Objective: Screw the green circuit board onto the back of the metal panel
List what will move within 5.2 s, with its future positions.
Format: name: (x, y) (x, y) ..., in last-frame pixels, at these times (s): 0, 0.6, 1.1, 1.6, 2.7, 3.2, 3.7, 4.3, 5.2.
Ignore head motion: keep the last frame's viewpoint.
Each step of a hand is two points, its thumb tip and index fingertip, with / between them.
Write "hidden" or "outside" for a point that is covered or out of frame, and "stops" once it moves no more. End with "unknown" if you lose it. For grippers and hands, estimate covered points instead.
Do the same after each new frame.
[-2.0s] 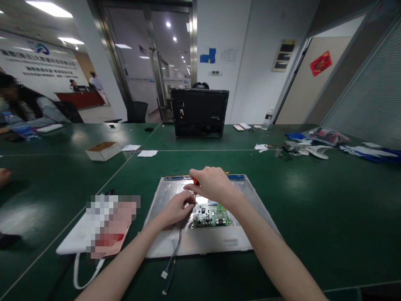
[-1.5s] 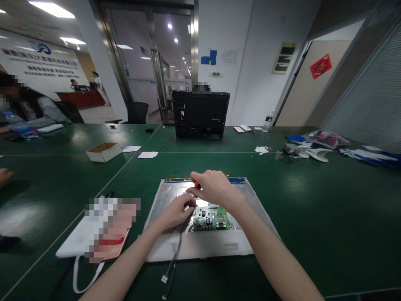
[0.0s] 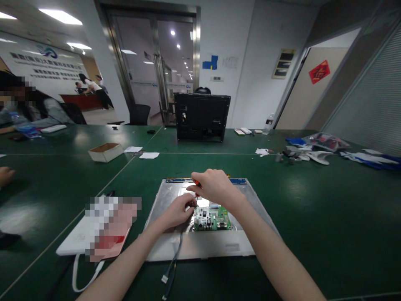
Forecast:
right hand: (189, 188)/(198, 184) (195, 187)/(197, 183) stops

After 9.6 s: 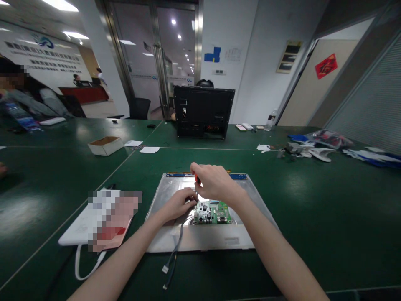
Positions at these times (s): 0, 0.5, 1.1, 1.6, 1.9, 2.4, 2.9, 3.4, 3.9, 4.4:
orange-handled screwdriver: (197, 181) (197, 181) (198, 180) (199, 180) (201, 178) (202, 177) (204, 176) (204, 176) (203, 176) (208, 172)
left hand: (196, 202)/(198, 202) (196, 201)/(198, 201) (197, 202)/(199, 203) (197, 202)/(199, 203) (197, 202)/(198, 203) (195, 198)/(197, 200) (190, 195)/(194, 191) (193, 196)/(197, 195) (194, 196)/(196, 198) (190, 194)/(192, 195)
right hand: (197, 182)/(195, 175) (197, 180)/(196, 175) (198, 182)/(196, 176) (198, 180)/(197, 175) (199, 177)/(198, 172) (200, 176)/(200, 172) (202, 175)/(202, 170) (201, 175)/(202, 171) (200, 176)/(201, 171) (205, 173)/(206, 168)

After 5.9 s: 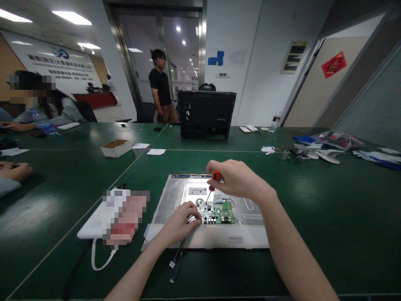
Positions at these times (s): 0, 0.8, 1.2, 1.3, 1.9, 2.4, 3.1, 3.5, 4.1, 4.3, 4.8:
orange-handled screwdriver: (214, 182) (213, 185) (210, 193) (208, 194) (203, 196) stops
right hand: (211, 182)/(210, 175) (210, 186)/(208, 178) (206, 197)/(203, 188) (205, 198)/(202, 190) (201, 200)/(195, 193) stops

